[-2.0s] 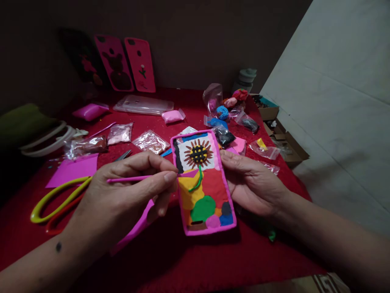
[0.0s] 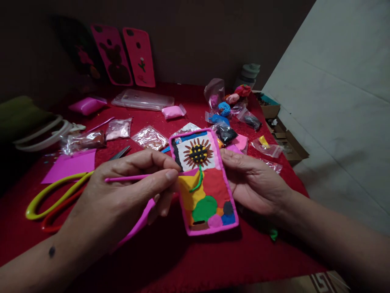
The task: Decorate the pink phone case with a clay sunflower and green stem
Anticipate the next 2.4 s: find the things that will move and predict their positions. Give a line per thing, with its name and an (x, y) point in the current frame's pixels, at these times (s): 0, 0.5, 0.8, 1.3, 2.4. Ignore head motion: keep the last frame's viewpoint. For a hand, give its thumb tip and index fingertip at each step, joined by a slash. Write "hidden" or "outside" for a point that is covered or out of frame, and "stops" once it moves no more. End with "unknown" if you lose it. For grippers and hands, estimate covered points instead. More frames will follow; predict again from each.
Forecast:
pink phone case with clay sunflower: (203, 181) (200, 178) (197, 177) (197, 178) (195, 179)
pink plastic sculpting tool: (150, 177) (168, 204) (187, 178) (188, 177) (191, 179)
left hand: (180, 172)/(178, 177) (178, 196)/(196, 189) (174, 204)/(198, 195) (177, 203)/(199, 195) (181, 215)/(199, 197)
right hand: (213, 155)/(201, 148) (214, 159)/(208, 148) (214, 162)/(215, 153) (214, 162)/(215, 155) (212, 165)/(212, 156)

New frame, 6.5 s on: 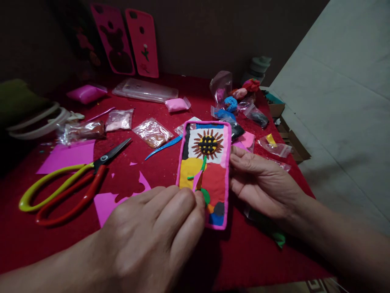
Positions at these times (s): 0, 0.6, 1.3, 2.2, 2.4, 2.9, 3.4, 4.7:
left hand: (188, 232)/(208, 211) (194, 251)/(205, 218) (184, 242)/(207, 213) (187, 234)/(205, 216) (186, 238)/(207, 212) (181, 230)/(205, 211) (186, 239)/(206, 218) (185, 241)/(205, 215)
right hand: (222, 157)/(225, 142) (223, 155)/(228, 143) (224, 154)/(226, 139) (224, 152)/(226, 138) (224, 152)/(225, 133) (225, 149)/(222, 133) (225, 149)/(220, 131) (225, 149)/(220, 131)

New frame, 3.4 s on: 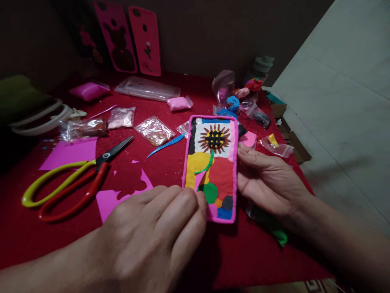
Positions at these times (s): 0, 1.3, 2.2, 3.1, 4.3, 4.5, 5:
left hand: (190, 236)/(210, 216) (189, 238)/(209, 213) (191, 245)/(209, 210) (186, 236)/(207, 211) (182, 237)/(204, 207) (185, 235)/(204, 212) (207, 254)/(213, 216)

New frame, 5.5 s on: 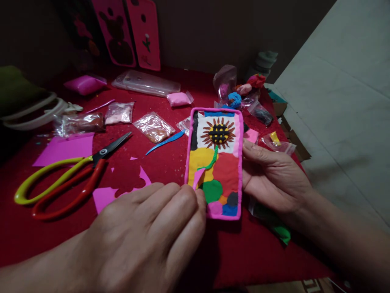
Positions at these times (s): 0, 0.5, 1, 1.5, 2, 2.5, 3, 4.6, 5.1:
pink phone case with clay sunflower: (214, 163) (212, 165) (212, 165) (210, 169) (210, 170) (210, 171) (210, 171) (212, 164) (212, 163)
left hand: (194, 256)/(213, 218) (212, 261)/(215, 213) (195, 258)/(211, 216) (195, 245)/(216, 208) (187, 250)/(212, 211) (188, 251)/(212, 215) (193, 255)/(213, 221) (188, 258)/(212, 210) (190, 258)/(208, 214)
right hand: (233, 139)/(227, 126) (232, 144)/(227, 126) (231, 144)/(227, 128) (230, 148)/(229, 131) (227, 149)/(222, 136) (227, 148)/(222, 132) (227, 151)/(220, 135) (229, 146)/(222, 128) (228, 145)/(223, 129)

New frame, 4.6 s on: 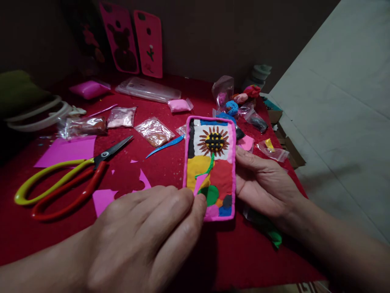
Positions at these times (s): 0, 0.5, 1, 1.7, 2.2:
left hand: (186, 255)/(209, 211) (188, 255)/(205, 214) (188, 246)/(209, 210) (194, 271)/(208, 209) (184, 240)/(210, 207)

